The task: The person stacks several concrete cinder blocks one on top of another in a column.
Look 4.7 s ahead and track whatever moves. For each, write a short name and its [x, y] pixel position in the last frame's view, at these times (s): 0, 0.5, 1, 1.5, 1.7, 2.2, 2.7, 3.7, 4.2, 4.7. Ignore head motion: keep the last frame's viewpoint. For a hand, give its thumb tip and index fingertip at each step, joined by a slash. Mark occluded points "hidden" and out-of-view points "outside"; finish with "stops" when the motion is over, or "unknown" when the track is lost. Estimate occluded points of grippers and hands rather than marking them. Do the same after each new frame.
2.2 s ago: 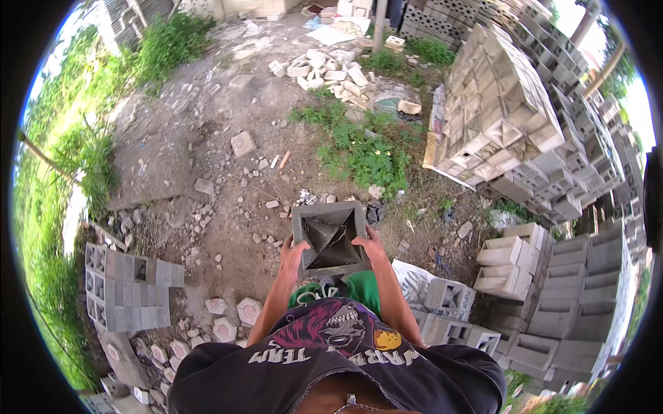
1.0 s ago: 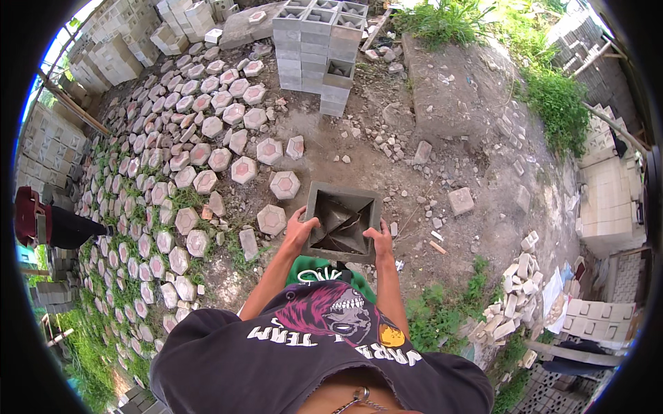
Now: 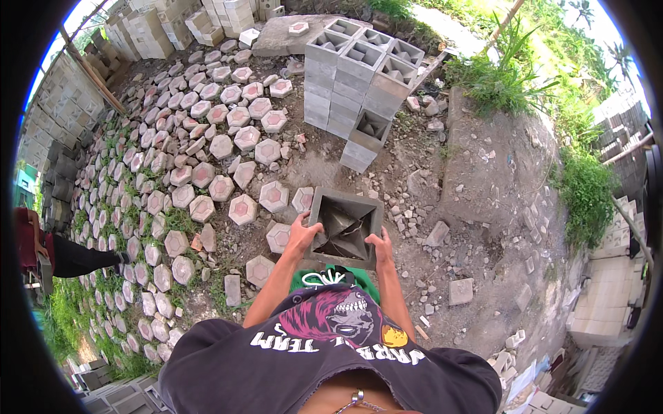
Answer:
dark gray square concrete block with X pattern: [344, 229] [380, 170] [384, 135] [377, 129] stops
left hand: [322, 229]/[311, 214] [358, 169]/[346, 158] [366, 137]/[356, 131] [360, 128]/[354, 124] [359, 130]/[352, 125] [357, 131]/[351, 125] [354, 118]/[351, 126] [358, 136]/[350, 133] [345, 126]/[345, 134] [353, 123]/[353, 133]
right hand: [367, 239]/[374, 223] [399, 182]/[402, 174] [400, 150]/[402, 147] [389, 140]/[394, 140] [386, 140]/[390, 139] [384, 141]/[387, 140] [380, 140]/[386, 147] [393, 141]/[381, 141] [390, 141]/[379, 143] [394, 126]/[384, 138]

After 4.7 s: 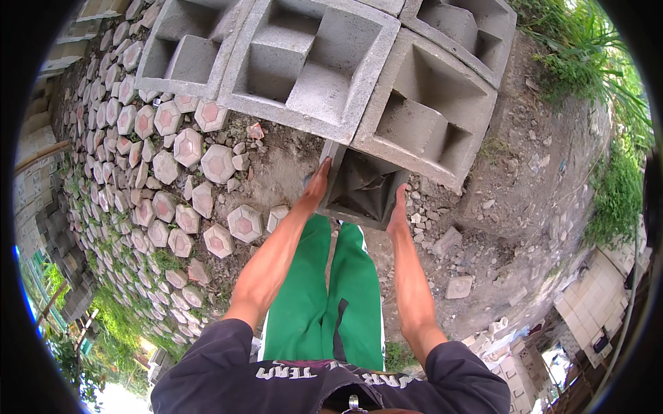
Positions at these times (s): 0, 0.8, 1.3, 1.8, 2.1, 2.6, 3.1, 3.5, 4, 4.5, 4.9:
left hand: [326, 162]/[330, 163] [329, 158]/[332, 159] [320, 193]/[338, 195] [321, 188]/[335, 184] [318, 177]/[325, 185] [344, 164]/[332, 161] [351, 162]/[334, 158] [327, 199]/[321, 202] [318, 237]/[325, 261] [416, 270]/[402, 265] [452, 294]/[455, 264]
right hand: [406, 183]/[387, 184] [404, 181]/[391, 185] [401, 209]/[376, 202] [391, 201]/[379, 192] [400, 193]/[384, 190] [403, 170]/[394, 168] [400, 169]/[401, 172] [383, 217]/[390, 213] [411, 232]/[396, 253] [449, 258]/[434, 269] [464, 290]/[457, 255]

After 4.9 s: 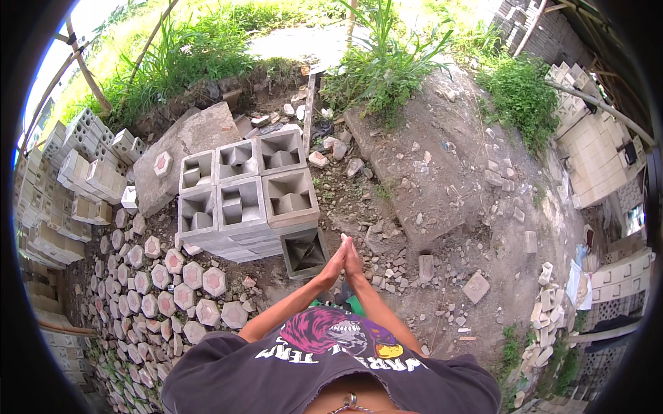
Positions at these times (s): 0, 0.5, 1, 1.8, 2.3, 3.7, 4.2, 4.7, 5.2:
left hand: [342, 245]/[347, 240] [401, 279]/[408, 284] [449, 358]/[446, 357] outside outside unknown
right hand: [347, 239]/[340, 234] [396, 293]/[405, 281] [431, 355]/[425, 346] outside outside unknown

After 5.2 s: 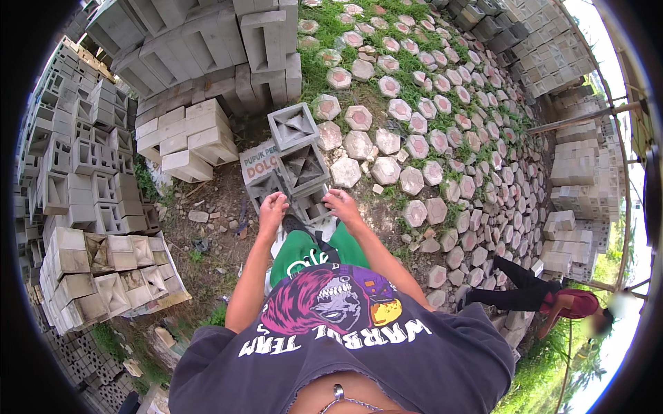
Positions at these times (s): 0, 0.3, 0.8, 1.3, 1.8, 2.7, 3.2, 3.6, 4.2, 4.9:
gray square concrete block with X pattern: [304, 168] [304, 168] [304, 168] [304, 168] [301, 172] [303, 174] [302, 173] [303, 174] [305, 180] [307, 183]
left hand: [282, 195]/[282, 194] [284, 186]/[284, 186] [285, 175]/[283, 177] [298, 188]/[286, 192] [289, 168]/[274, 171] [288, 175]/[281, 175] [287, 172]/[282, 174] [288, 179]/[286, 179] [292, 185]/[289, 187] [295, 195]/[295, 198]
right hand: [327, 195]/[328, 191] [326, 187]/[327, 184] [335, 154]/[337, 154] [335, 169]/[339, 166] [309, 161]/[318, 154] [314, 163]/[318, 156] [313, 162]/[318, 156] [312, 165]/[315, 154] [314, 171]/[321, 164] [322, 184]/[330, 174]

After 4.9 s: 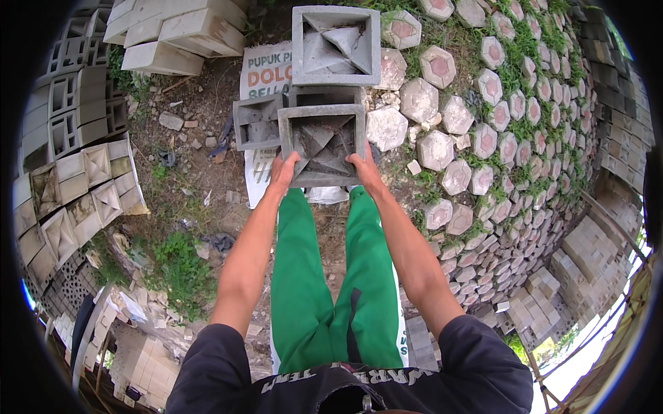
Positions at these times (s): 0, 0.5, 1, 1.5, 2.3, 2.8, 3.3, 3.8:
gray square concrete block with X pattern: [323, 145] [321, 152] [325, 153] [321, 171] [343, 237] [377, 259] [363, 280] [293, 338]
left hand: [296, 156]/[296, 156] [292, 154]/[295, 153] [293, 149]/[295, 148] [290, 169]/[296, 168] [297, 233]/[306, 219] [280, 276]/[310, 223] [275, 297]/[295, 249] [250, 346]/[264, 321]
right hand: [347, 158]/[365, 140] [349, 153]/[366, 142] [355, 138]/[362, 134] [349, 157]/[362, 149] [385, 239]/[385, 208] [451, 267]/[436, 194] [437, 285]/[415, 218] [334, 348]/[312, 302]

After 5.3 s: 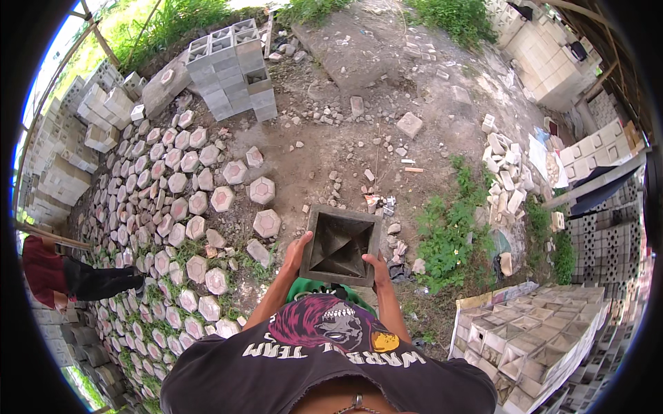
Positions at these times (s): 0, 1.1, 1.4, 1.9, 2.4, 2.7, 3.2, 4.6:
gray square concrete block with X pattern: [342, 244] [294, 129] [297, 100] [290, 94] [268, 79] [260, 76] [257, 64] [264, 82]
left hand: [310, 232]/[318, 241] [265, 124]/[276, 134] [273, 97]/[282, 107] [266, 93]/[275, 102] [247, 76]/[254, 87] [240, 72]/[246, 82] [240, 61]/[245, 71] [255, 87]/[254, 92]
right hand: [365, 257]/[366, 244] [315, 133]/[314, 133] [317, 101]/[316, 104] [307, 91]/[308, 95] [283, 78]/[284, 81] [275, 74]/[276, 78] [271, 60]/[272, 65] [273, 75]/[277, 77]

